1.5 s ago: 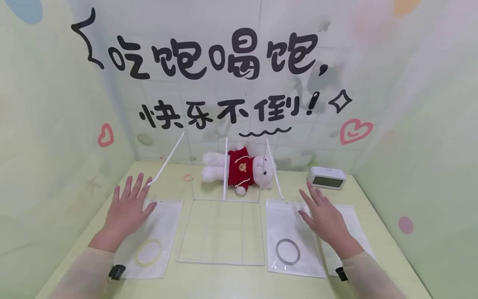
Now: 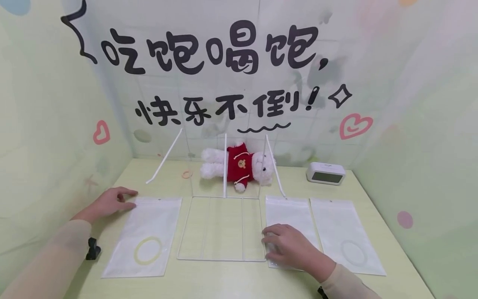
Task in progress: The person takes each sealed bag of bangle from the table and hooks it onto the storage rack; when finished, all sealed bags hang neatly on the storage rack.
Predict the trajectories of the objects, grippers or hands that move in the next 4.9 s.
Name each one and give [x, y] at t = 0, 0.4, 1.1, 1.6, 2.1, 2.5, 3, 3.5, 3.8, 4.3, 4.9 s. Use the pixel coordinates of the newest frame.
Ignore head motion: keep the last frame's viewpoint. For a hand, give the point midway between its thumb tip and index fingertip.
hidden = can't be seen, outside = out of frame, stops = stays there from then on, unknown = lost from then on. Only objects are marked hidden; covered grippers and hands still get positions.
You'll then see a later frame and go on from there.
sealed bag with yellow bangle: [146, 236] [145, 236] [143, 235] [142, 229] [149, 226] [146, 227] [139, 214] [140, 202] [143, 203] [145, 197] [159, 176]
left hand: [136, 200] [138, 202] [128, 197] [121, 192] [118, 190] [114, 193] [102, 183] [101, 170] [108, 168] [114, 163] [134, 142]

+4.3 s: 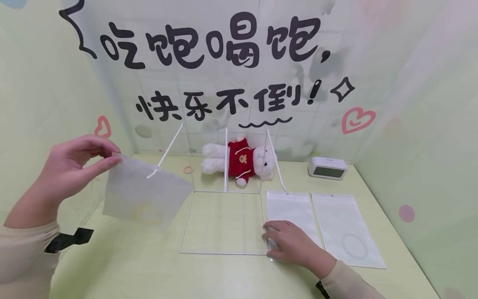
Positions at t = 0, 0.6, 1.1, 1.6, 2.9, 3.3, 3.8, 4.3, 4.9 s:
sealed bag with yellow bangle: [146, 193] [160, 171] [172, 162] [176, 161] [180, 160] stops
left hand: [114, 158] [134, 138] [145, 128] [145, 133] [178, 225] [184, 243] stops
right hand: [268, 248] [268, 248] [268, 248] [267, 248] [267, 246] [267, 245] [269, 242] [288, 215] [305, 197]

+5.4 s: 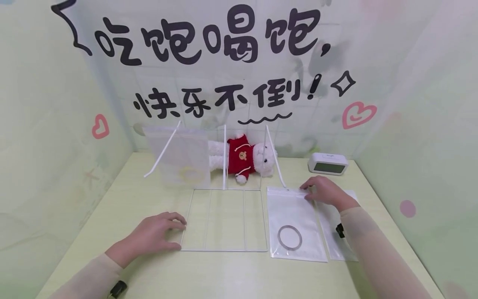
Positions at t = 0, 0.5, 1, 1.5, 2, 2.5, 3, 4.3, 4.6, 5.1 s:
sealed bag with dark bangle: [294, 223] [295, 223] [295, 222] [295, 221] [295, 218] [293, 219] [300, 219] [250, 216] [246, 212] [247, 199]
right hand: [305, 194] [306, 192] [310, 193] [315, 193] [317, 192] [316, 193] [317, 198] [255, 189] [252, 184] [251, 174]

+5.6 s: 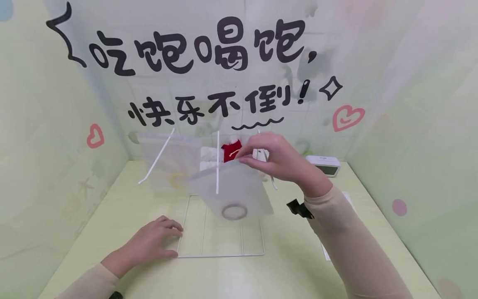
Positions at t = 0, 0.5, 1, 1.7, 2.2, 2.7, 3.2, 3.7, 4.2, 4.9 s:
sealed bag with dark bangle: [232, 190] [236, 173] [221, 173] stops
sealed bag with pale bangle: [348, 200] [348, 200] [348, 200] [348, 200] [348, 200] [348, 200] [348, 200] [338, 224] stops
right hand: [240, 162] [240, 144] [252, 142] [308, 172] [335, 187] [346, 194] [349, 196] [346, 197] [349, 194] [354, 194]

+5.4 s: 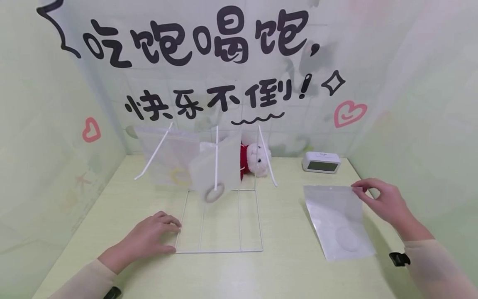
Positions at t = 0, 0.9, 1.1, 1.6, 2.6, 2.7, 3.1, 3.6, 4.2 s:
sealed bag with pale bangle: [338, 222] [330, 224] [331, 224] [307, 214] [290, 214] [291, 213] [290, 204] [282, 187] [275, 171]
right hand: [357, 191] [351, 187] [348, 188] [331, 190] [316, 182] [316, 180] [309, 172] [299, 155] [292, 144]

